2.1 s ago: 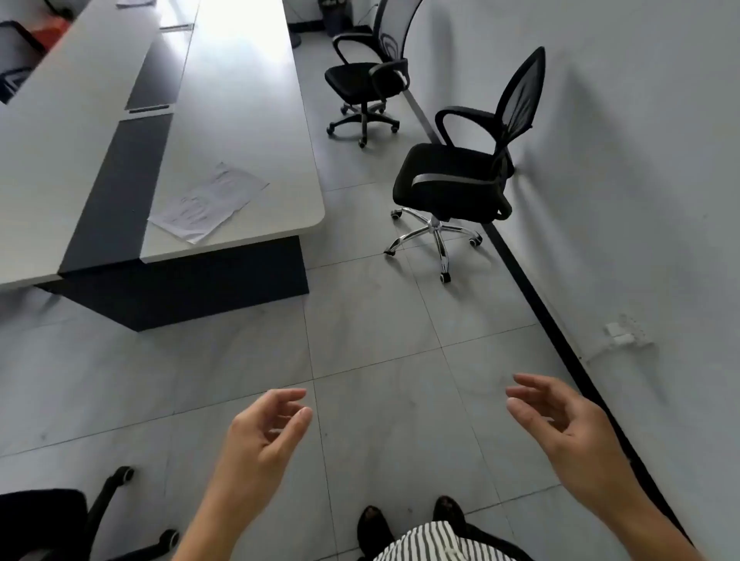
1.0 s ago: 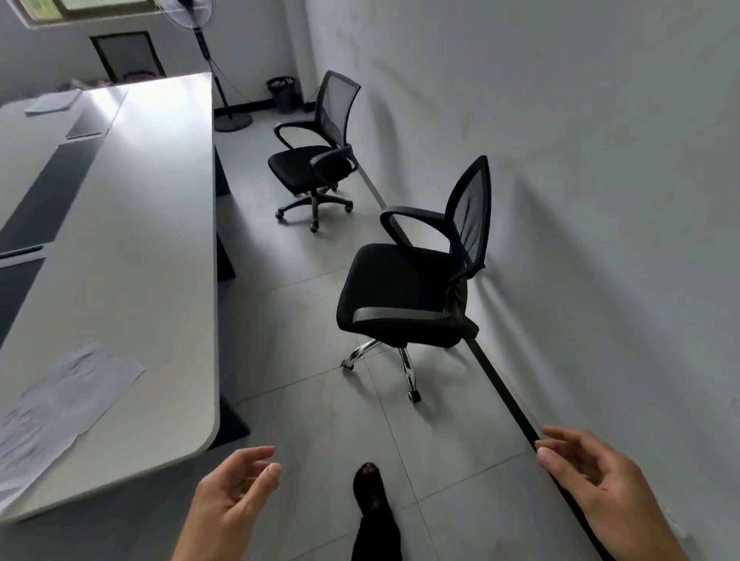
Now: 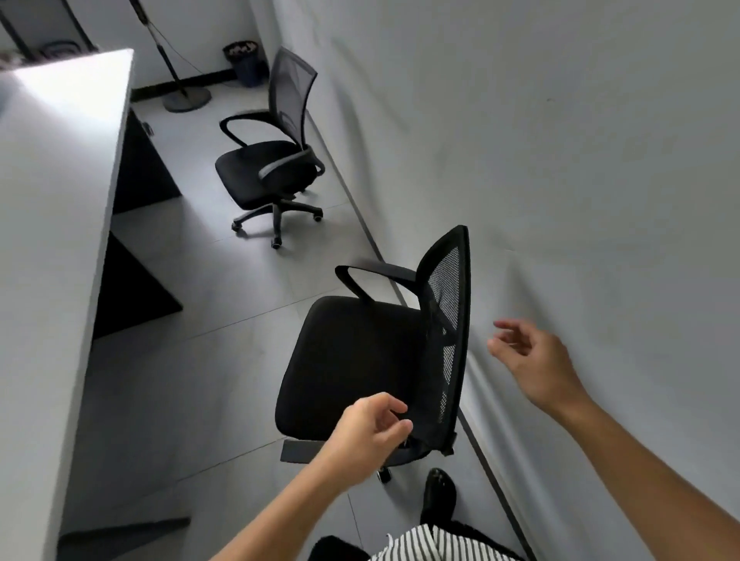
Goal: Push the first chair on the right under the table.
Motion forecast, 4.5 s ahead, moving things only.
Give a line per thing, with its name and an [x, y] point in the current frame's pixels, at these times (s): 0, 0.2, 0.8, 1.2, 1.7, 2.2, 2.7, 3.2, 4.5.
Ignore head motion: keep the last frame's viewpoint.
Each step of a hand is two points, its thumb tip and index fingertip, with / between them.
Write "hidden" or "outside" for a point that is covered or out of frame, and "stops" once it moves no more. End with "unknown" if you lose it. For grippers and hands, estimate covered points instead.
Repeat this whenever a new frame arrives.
black mesh office chair with chrome base: [376, 359] [376, 359] [367, 355] [329, 349] [289, 346] [274, 331] [242, 313] [199, 296] [155, 336]
left hand: [411, 418]/[409, 408] [455, 386]/[435, 369] [400, 388]/[399, 362] [319, 375]/[327, 356] [250, 370]/[258, 361] [252, 314]/[256, 309] [202, 303]/[208, 300] [160, 295]/[166, 294] [69, 357]/[78, 348]
right hand: [486, 342]/[489, 326] [467, 291]/[477, 273] [429, 263]/[436, 262] [362, 260]/[384, 243] [324, 235]/[324, 239] [278, 197]/[279, 197] [241, 186]/[239, 188] [184, 175]/[185, 182] [85, 221]/[90, 230]

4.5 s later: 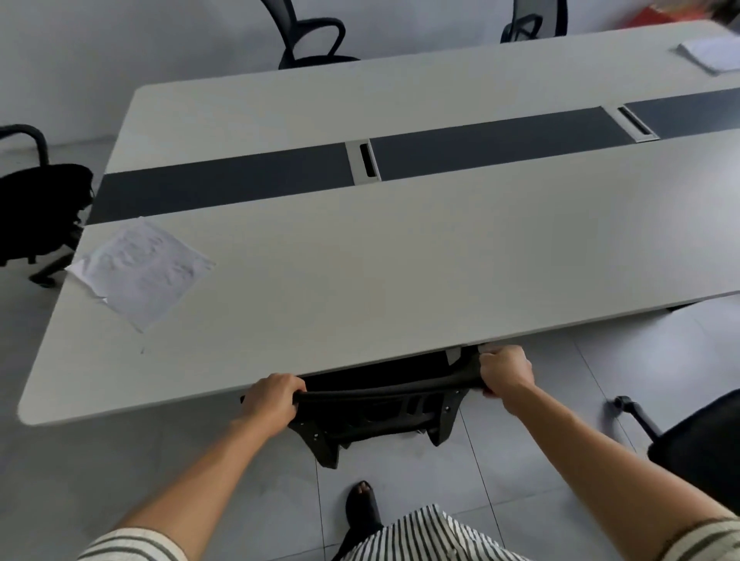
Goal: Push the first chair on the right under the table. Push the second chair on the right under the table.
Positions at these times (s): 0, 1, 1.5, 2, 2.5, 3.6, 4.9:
black mesh office chair with chrome base: [382, 399] [390, 401] [388, 385] stops
black mesh office chair with black base: [700, 451] [700, 451] [700, 451] [700, 451] [700, 451] outside outside
left hand: [285, 399]/[306, 395] [306, 412]/[319, 404] [454, 456]/[458, 436] outside outside outside outside
right hand: [489, 362]/[476, 368] [492, 355]/[490, 362] [616, 539]/[615, 536] outside outside outside outside

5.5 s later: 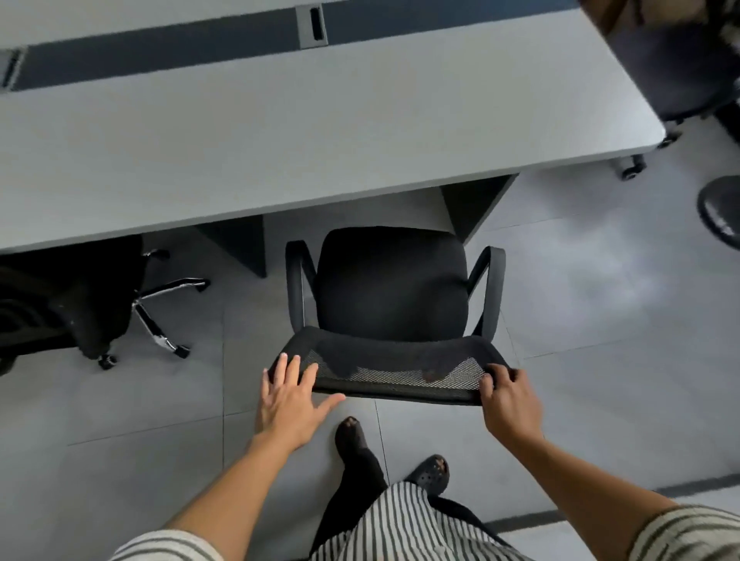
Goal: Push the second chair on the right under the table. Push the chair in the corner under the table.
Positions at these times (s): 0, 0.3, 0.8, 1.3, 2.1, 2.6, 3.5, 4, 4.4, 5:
black mesh office chair with black base: [393, 312] [389, 291] [365, 262] [351, 245] [348, 235] [366, 237] stops
left hand: [342, 390]/[314, 361] [331, 348]/[308, 331] [306, 284]/[290, 280] [301, 247]/[276, 267] [308, 249]/[287, 250] [388, 223]/[386, 219] [728, 151]/[715, 150] outside outside outside
right hand: [487, 374]/[487, 367] [476, 343]/[476, 338] [451, 277]/[454, 277] [407, 221]/[415, 226] [430, 246]/[422, 228] [530, 280]/[531, 274] outside outside outside outside

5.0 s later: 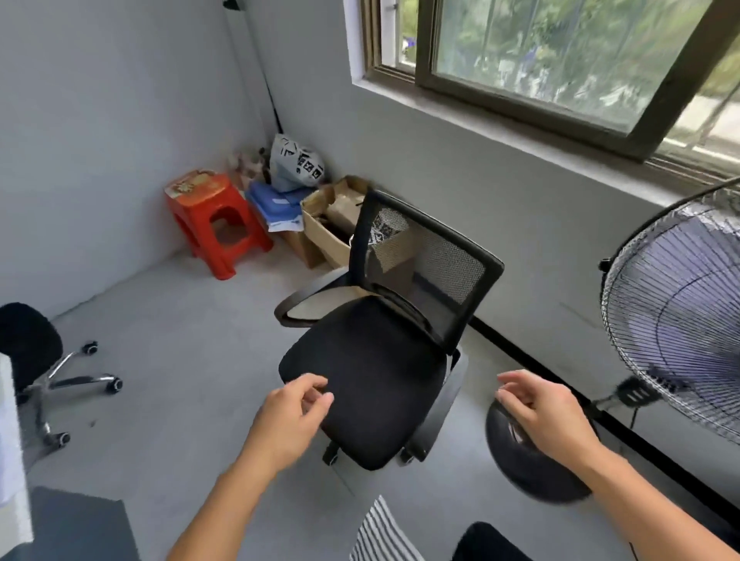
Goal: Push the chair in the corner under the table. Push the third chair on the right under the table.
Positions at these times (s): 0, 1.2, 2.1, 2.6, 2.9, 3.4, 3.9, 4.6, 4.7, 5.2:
black mesh office chair with gray armrests: [382, 347] [349, 359] [234, 456] [217, 477] [237, 466] [211, 480] [166, 520] [158, 526] [153, 518] [125, 498]
left hand: [329, 395]/[328, 384] [363, 242]/[358, 229] [214, 328]/[190, 316] [239, 363]/[193, 361] [271, 367]/[273, 403] [244, 422]/[242, 468] [184, 487]/[192, 517] [162, 469]/[153, 484] [133, 423]/[125, 435] [135, 287]/[131, 292]
right hand: [497, 396]/[496, 385] [402, 264]/[418, 260] [271, 346]/[289, 349] [189, 296]/[161, 296] [221, 334]/[207, 350] [198, 356]/[193, 367] [138, 395]/[133, 405] [137, 375]/[120, 382] [137, 345]/[121, 350] [170, 232]/[169, 236]

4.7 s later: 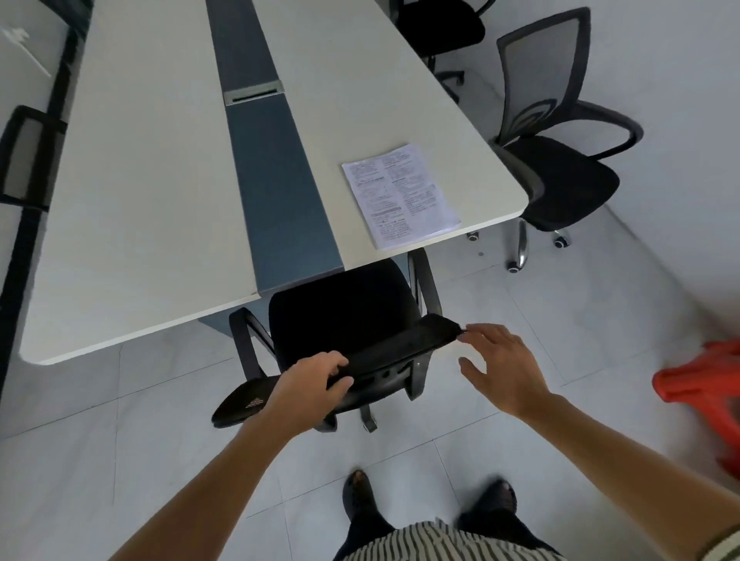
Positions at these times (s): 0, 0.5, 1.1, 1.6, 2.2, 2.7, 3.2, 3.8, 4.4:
black mesh office chair with gray armrests: [345, 335] [395, 295] stops
black mesh office chair with chrome base: [555, 160] [555, 160] [555, 160] [555, 160] [555, 160] [555, 160] [531, 148] [544, 149] [559, 165]
left hand: [352, 375]/[350, 362] [562, 359]/[556, 352] [648, 177]/[642, 176] [675, 104]/[663, 107] [627, 42]/[620, 46] [554, 7]/[533, 5] [538, 26]/[513, 24] [575, 13]/[554, 8] [655, 30]/[619, 40]
right hand: [463, 363]/[462, 344] [706, 399]/[698, 392] outside outside [714, 53]/[709, 55] outside [573, 21]/[570, 17] [619, 30]/[632, 27] [688, 64]/[692, 64]

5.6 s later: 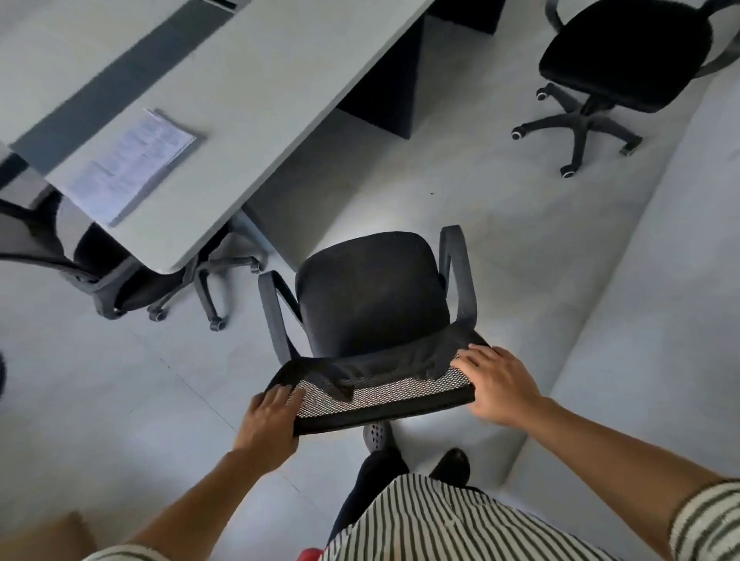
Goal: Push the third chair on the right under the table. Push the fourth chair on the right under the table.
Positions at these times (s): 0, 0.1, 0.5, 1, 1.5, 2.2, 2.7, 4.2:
black mesh office chair with chrome base: [376, 324] [374, 319] [377, 264] [422, 199] [420, 145] [408, 90] [388, 77] outside
left hand: [285, 461]/[297, 411] [292, 450]/[305, 402] [303, 326]/[316, 295] [378, 248]/[382, 222] [403, 190]/[397, 171] [409, 114]/[393, 107] [364, 108]/[346, 101] outside
right hand: [480, 411]/[460, 374] [484, 397]/[462, 364] [471, 316]/[454, 290] [529, 205]/[507, 191] [515, 111]/[490, 103] [477, 29]/[449, 30] [445, 31]/[424, 33] [651, 7]/[649, 6]

